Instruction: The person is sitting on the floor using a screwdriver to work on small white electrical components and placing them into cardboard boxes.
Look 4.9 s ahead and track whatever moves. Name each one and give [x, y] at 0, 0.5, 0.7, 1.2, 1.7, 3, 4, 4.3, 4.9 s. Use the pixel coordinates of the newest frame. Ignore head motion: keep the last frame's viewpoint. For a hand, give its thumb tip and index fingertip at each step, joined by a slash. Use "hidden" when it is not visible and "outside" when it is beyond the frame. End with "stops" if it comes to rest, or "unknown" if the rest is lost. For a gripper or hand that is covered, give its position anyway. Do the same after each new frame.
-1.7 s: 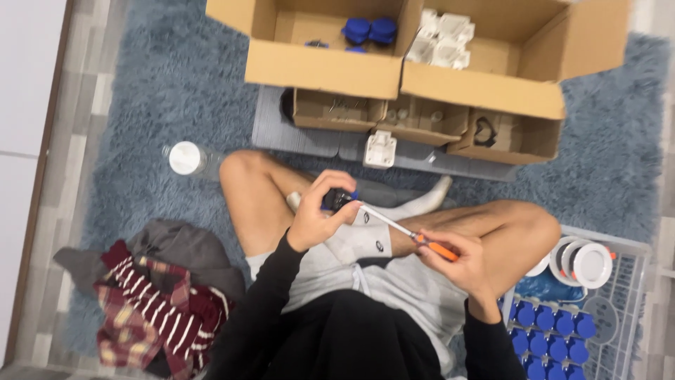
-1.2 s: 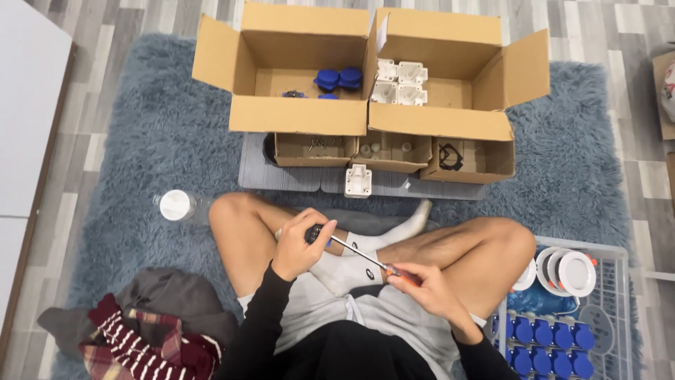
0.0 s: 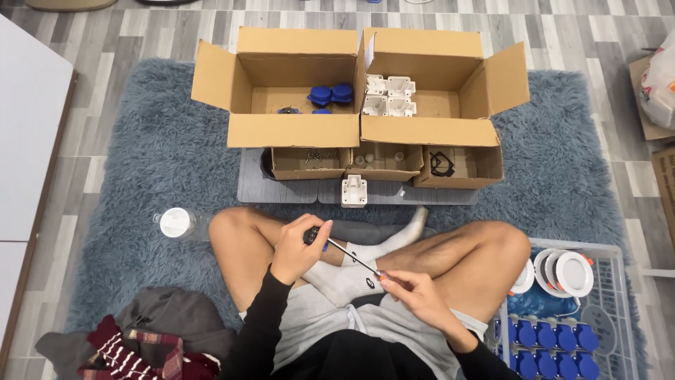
orange-handled screwdriver: [369, 268] [372, 265] [369, 267] [368, 282] [379, 313] [367, 347] [363, 340] [359, 338] [359, 345]
blue and black socket with flip cap: [315, 237] [313, 236] [313, 238] [311, 255] [306, 301] [293, 333] stops
left hand: [329, 226]/[325, 232] [327, 225]/[323, 232] [326, 227]/[323, 232] [325, 244]/[322, 249] [322, 286]/[321, 292] [309, 314]/[311, 325] [317, 318]/[313, 329] [315, 323]/[311, 328] [314, 325]/[311, 330]
right hand: [386, 285]/[379, 279] [384, 283]/[384, 267] [389, 280]/[378, 274] [383, 300]/[378, 291] [396, 330]/[395, 314] [383, 363]/[380, 351] [390, 351]/[377, 351] [384, 352]/[371, 356] [379, 364]/[369, 358]

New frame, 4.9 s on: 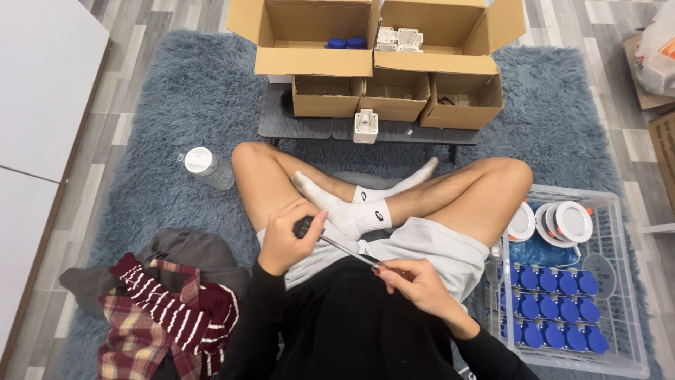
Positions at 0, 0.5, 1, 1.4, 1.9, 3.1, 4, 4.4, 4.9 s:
orange-handled screwdriver: [365, 260] [362, 260] [365, 264] [366, 268] [387, 327] [371, 263] [373, 257] stops
blue and black socket with flip cap: [305, 227] [301, 224] [310, 220] [312, 222] [284, 212] [305, 212] [315, 212] [333, 216] [358, 233]
left hand: [325, 217]/[323, 222] [318, 212]/[315, 221] [325, 209]/[322, 219] [327, 211]/[322, 220] [298, 198]/[296, 205] [330, 224]/[317, 200] [333, 228]/[327, 198] [323, 207]/[341, 198] [346, 213]/[370, 213]
right hand: [384, 275]/[374, 273] [382, 277]/[374, 270] [384, 270]/[372, 284] [386, 271]/[375, 291] [403, 351]/[400, 347] [388, 276]/[388, 263] [354, 358]/[352, 361] [356, 267]/[355, 249] [347, 249]/[354, 214]

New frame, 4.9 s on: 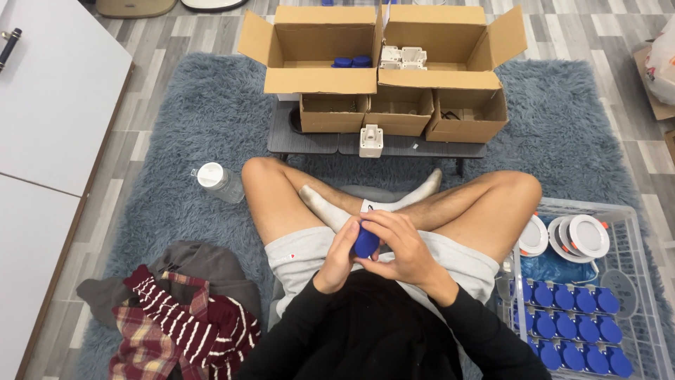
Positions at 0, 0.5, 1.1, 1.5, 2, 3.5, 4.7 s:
blue and black socket with flip cap: [365, 240] [370, 250] [366, 256] [363, 255] [366, 239] [320, 81] [319, 54]
tiny silvery insert: [415, 147] [415, 147] [415, 147] [415, 147] [415, 147] [415, 147] [399, 142]
left hand: [353, 220]/[377, 221] [354, 222]/[376, 240] [354, 228]/[381, 252] [349, 230]/[379, 243] [380, 257]/[373, 220] [327, 86]/[320, 70] [379, 151]/[363, 122]
right hand: [354, 256]/[361, 221] [367, 274]/[368, 232] [381, 250]/[370, 238] [350, 271]/[362, 233] [363, 246]/[367, 226] [417, 221]/[420, 195] [400, 144]/[399, 140]

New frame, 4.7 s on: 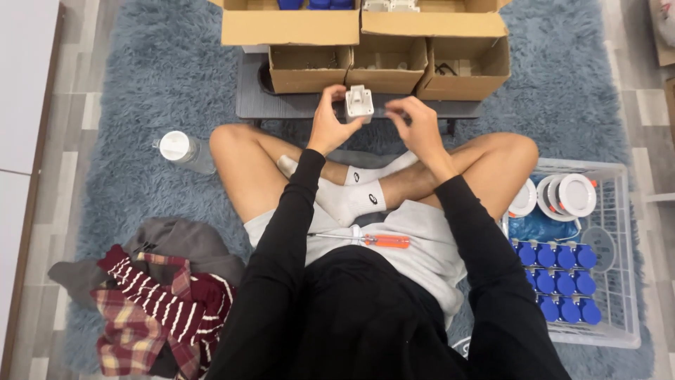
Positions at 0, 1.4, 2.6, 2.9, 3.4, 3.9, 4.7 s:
white plastic socket housing: [359, 103] [356, 118] stops
left hand: [364, 121]/[345, 88] [371, 132]/[356, 100] stops
right hand: [386, 114]/[385, 109] [355, 107]/[351, 103] stops

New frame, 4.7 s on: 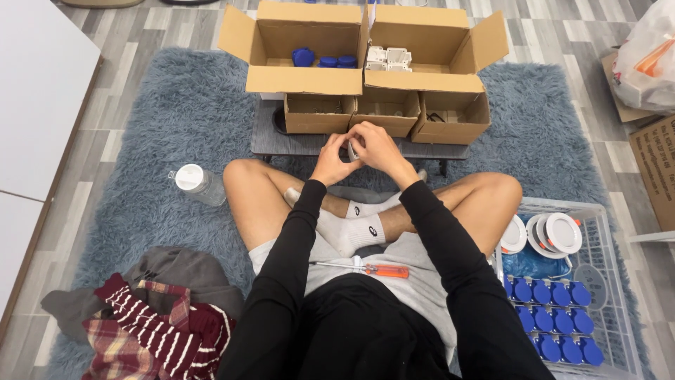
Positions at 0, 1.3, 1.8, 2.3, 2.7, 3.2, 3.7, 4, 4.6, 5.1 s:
left hand: [366, 163]/[355, 137] [367, 164]/[355, 136] [362, 165]/[347, 135] [360, 160]/[346, 129] stops
right hand: [353, 142]/[351, 140] [354, 140]/[351, 138] [371, 134]/[368, 129] [376, 128]/[375, 122] [374, 129]/[373, 124] [374, 130]/[372, 125] [372, 132]/[370, 126] [358, 146]/[355, 142] [351, 149]/[349, 147] [350, 149]/[346, 147]

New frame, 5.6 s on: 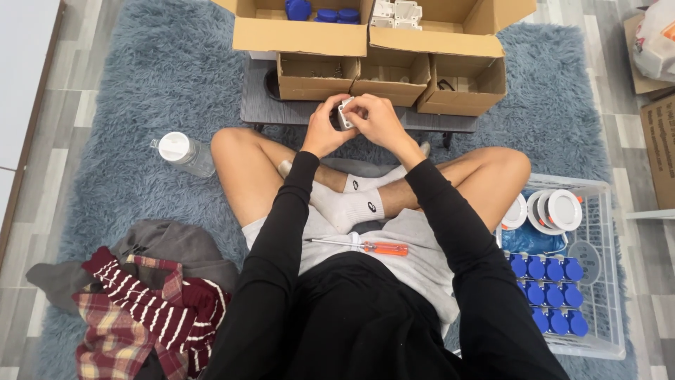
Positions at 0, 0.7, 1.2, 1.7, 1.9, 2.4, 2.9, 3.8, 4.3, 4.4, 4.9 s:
right hand: [349, 118]/[346, 115] [363, 104]/[359, 93] [361, 109]/[359, 104] [362, 110]/[360, 106] [362, 110]/[359, 105] [363, 111]/[360, 106] [363, 110]/[359, 106] [363, 110]/[361, 106] [363, 110]/[359, 106] [362, 111]/[358, 107] [363, 115]/[360, 112]

